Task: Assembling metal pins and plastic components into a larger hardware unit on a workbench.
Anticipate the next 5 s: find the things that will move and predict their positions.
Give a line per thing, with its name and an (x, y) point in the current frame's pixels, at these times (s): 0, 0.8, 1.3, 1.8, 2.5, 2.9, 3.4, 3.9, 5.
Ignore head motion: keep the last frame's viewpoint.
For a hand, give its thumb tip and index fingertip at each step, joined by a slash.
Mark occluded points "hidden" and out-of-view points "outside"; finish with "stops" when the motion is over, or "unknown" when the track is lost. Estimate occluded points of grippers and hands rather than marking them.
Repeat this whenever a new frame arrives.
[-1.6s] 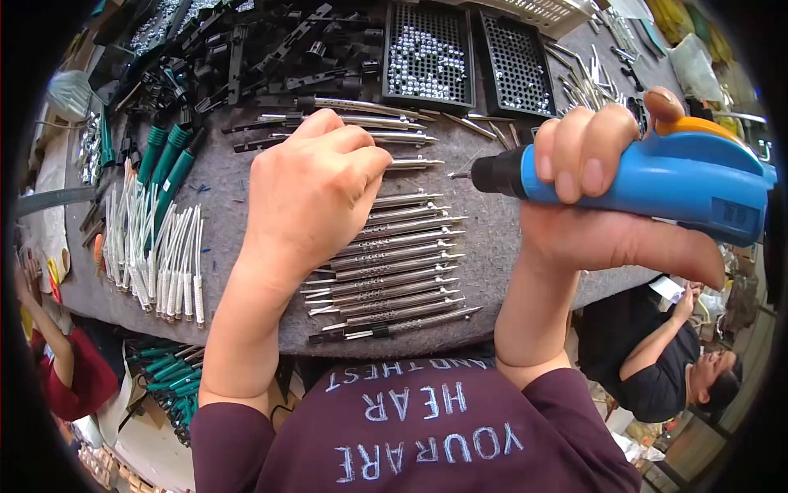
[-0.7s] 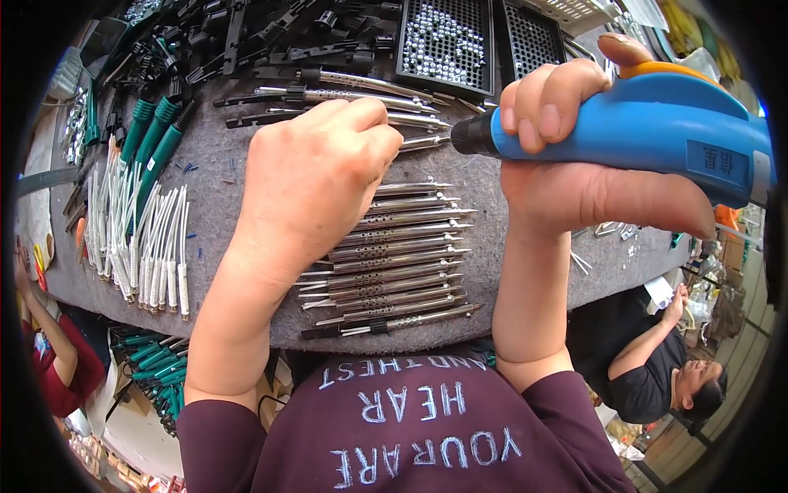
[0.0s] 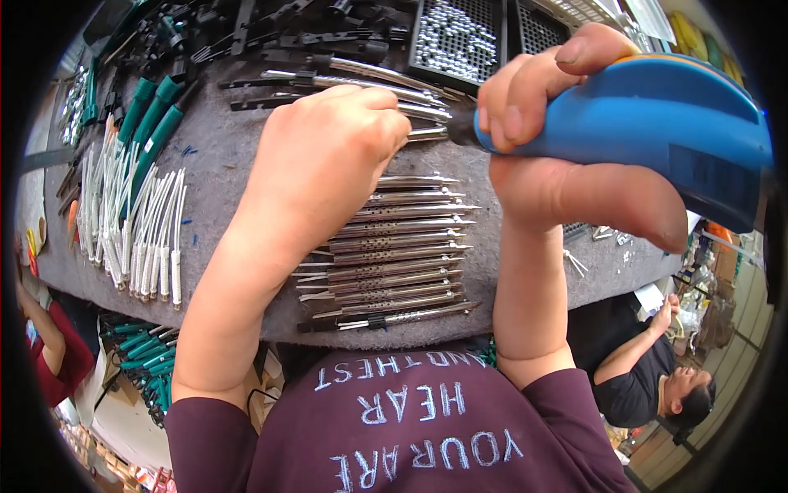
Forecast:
blue electric screwdriver: (622, 121) (675, 134) (681, 141) (655, 120) hidden (733, 162) stops
metal tube with white wires: (414, 136) (415, 133) (466, 112) (478, 111) (374, 193) stops
metal tube with black plastic holder attached: (394, 317) (394, 317) (394, 317) (394, 317) (394, 317) (410, 305) (425, 293) (381, 284) (372, 314)
row of metal tubes with white wires: (394, 244) (394, 244) (394, 244) (394, 244) (394, 244) (376, 215) (376, 179) (380, 193) (380, 193)
metal tube with white wires: (396, 304) (396, 304) (396, 304) (396, 304) (396, 304) (396, 304) (396, 304) (396, 304) (364, 295)
left hand: (391, 136)/(385, 127) (390, 137)/(387, 127) (422, 117)/(421, 105) (430, 117)/(430, 98) (315, 45)/(324, 29) (437, 323)/(470, 276) (413, 255)/(436, 204) (275, 269)/(267, 263) (290, 270)/(283, 260)
right hand: (666, 290)/(581, 37) (723, 212)/(591, 1) (560, 107)/(593, 51) (504, 106)/(549, 56) (735, 140)/(722, 81) (519, 254)/(561, 204) (453, 283)/(460, 275) (451, 276)/(457, 261) (368, 270)/(369, 257)

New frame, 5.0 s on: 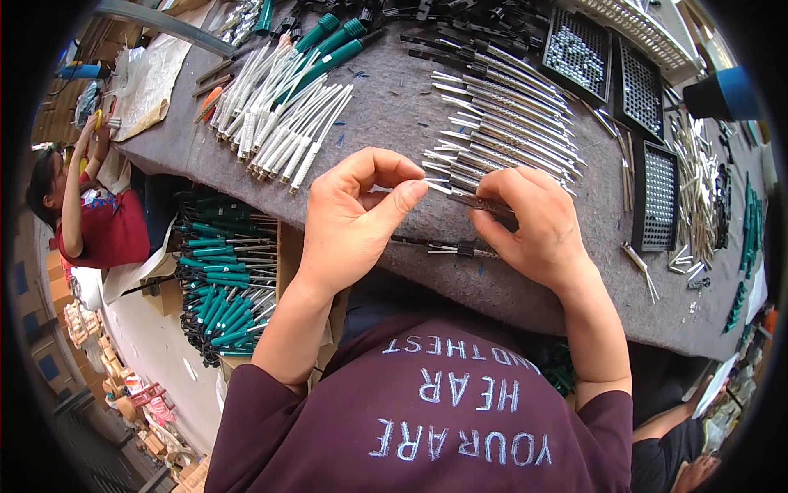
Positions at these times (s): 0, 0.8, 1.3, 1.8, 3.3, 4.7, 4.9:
metal tube with white wires: (483, 203) (514, 200) (515, 200) (524, 184) (535, 198) (556, 191) (553, 196)
black plastic holder: hidden hidden hidden hidden (370, 171) (417, 183) (374, 173)
left hand: (417, 184)/(413, 177) (397, 165)/(428, 151) (423, 177)/(437, 162) (450, 165)/(443, 167) (371, 188)/(390, 187) (449, 210)/(438, 165) (368, 189)/(361, 163)
right hand: (478, 215)/(484, 198) (479, 212)/(475, 189) (482, 212)/(478, 188) (483, 214)/(484, 183) (489, 207)/(495, 193) (499, 207)/(499, 195) (501, 209)/(504, 194)

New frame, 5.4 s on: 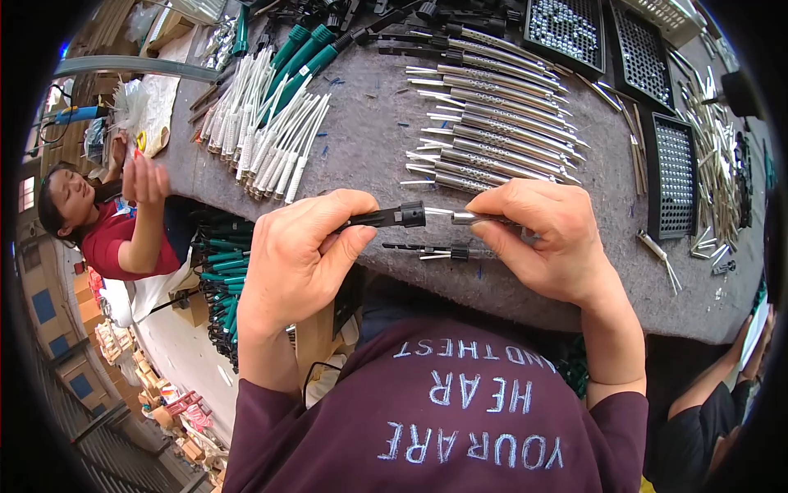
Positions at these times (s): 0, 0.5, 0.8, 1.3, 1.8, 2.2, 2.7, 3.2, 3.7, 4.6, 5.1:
metal tube with white wires: (495, 221) (497, 222) (497, 225) (496, 221) (497, 216) (494, 219) (490, 221) (489, 220) (486, 223) (477, 225) (474, 220)
black plastic holder: (388, 217) (399, 217) (399, 215) (399, 215) (405, 220) (405, 218) (416, 220) (417, 219) (419, 219) (430, 223) (442, 219)
left hand: (367, 229)/(363, 206) (376, 230)/(374, 206) (379, 228)/(377, 206) (378, 229)/(377, 208) (379, 230)/(386, 207) (377, 231)/(386, 209) (390, 231)/(401, 210) (391, 228)/(404, 208) (392, 228)/(405, 209) (418, 241)/(433, 211) (418, 227)/(423, 212)

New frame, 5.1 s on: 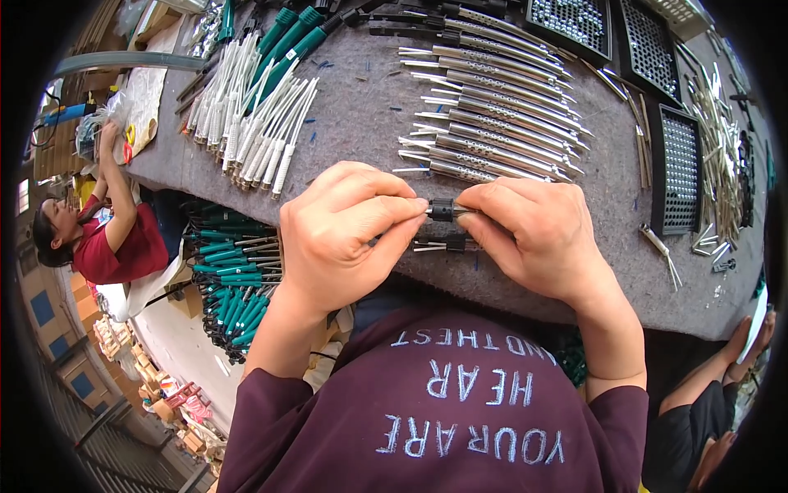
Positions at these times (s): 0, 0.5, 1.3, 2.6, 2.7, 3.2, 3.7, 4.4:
metal tube with white wires: (470, 211) (466, 208) (475, 221) (484, 224) stops
black plastic holder: (436, 211) (439, 209) (440, 219) (420, 217) stops
metal tube with white wires: (475, 173) (475, 173) (475, 173) (490, 184) (494, 184) (499, 185) (514, 163) (538, 150)
left hand: (411, 218)/(416, 203) (412, 211)/(415, 193) (427, 225)/(430, 203) (416, 187)/(417, 154) (415, 183)/(417, 149) (405, 157)/(418, 147) (403, 94)/(395, 83) (337, 8)/outside
right hand: (466, 224)/(473, 209) (461, 222)/(477, 214) (466, 233)/(463, 206) (489, 194)/(493, 178) (488, 195)/(494, 179) (487, 196)/(496, 184) (499, 180)/(501, 152) (515, 157)/(518, 136)

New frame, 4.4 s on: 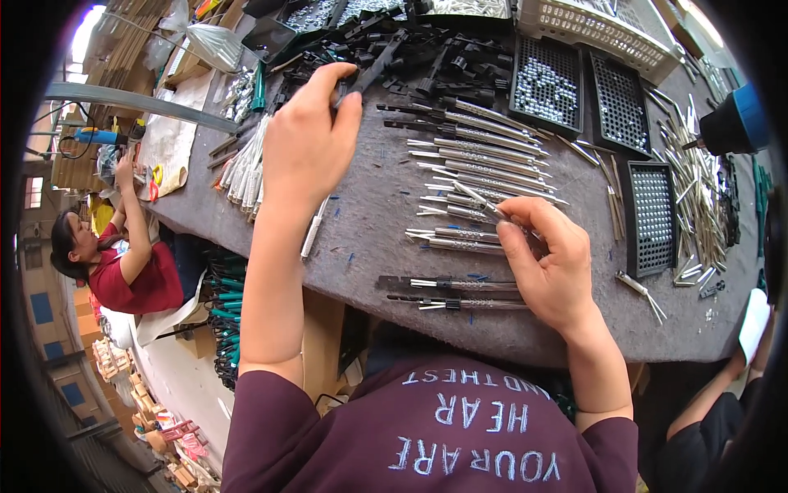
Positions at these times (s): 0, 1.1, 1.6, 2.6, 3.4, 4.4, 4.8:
metal tube with white wires: (517, 224) (505, 260) (496, 266) (490, 259) (488, 260) (474, 276) (474, 276)
black plastic holder: (348, 84) (420, 284) (419, 281) (398, 259) (398, 259) (428, 272) (434, 272)
left hand: (357, 101)/(351, 75) (481, 268)/(471, 248) (481, 272)/(466, 248) (401, 267)/(403, 206) (407, 270)/(400, 248) (427, 289)/(426, 259) (427, 287)/(431, 260)
right hand: (500, 230)/(503, 213) (487, 268)/(484, 253) (490, 263)/(477, 267) (483, 263)/(486, 251) (481, 266)/(483, 255) (475, 276)/(474, 264) (474, 279)/(473, 266)

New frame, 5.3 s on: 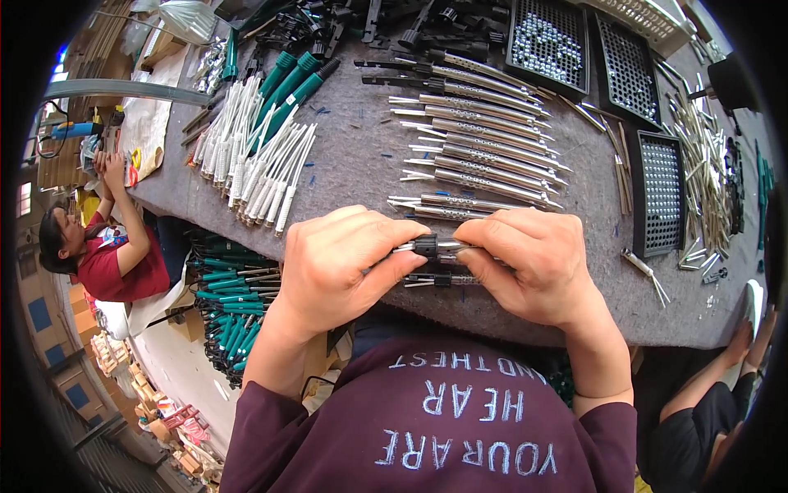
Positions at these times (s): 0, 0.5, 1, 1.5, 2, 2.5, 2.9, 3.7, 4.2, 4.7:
black plastic holder: (419, 246) (429, 250) (438, 242) (422, 251) stops
metal tube with white wires: (458, 213) (458, 213) (458, 213) (458, 213) (444, 217) (455, 222) (455, 212) (463, 212) (504, 189) (515, 186)
left hand: (412, 259)/(415, 231) (418, 259)/(421, 235) (425, 254)/(423, 230) (421, 251)/(421, 227) (399, 210)/(402, 195) (418, 206)/(413, 203) (435, 212)/(438, 189) (446, 210)/(444, 193) (388, 82)/(382, 52) (364, 33)/(357, 19)
right hand: (462, 255)/(463, 241) (458, 257)/(461, 244) (463, 255)/(466, 237) (481, 241)/(489, 224) (479, 220)/(484, 209) (470, 219)/(480, 205) (471, 214)/(483, 205) (469, 216)/(478, 207) (498, 201)/(499, 182) (500, 195)/(503, 180)

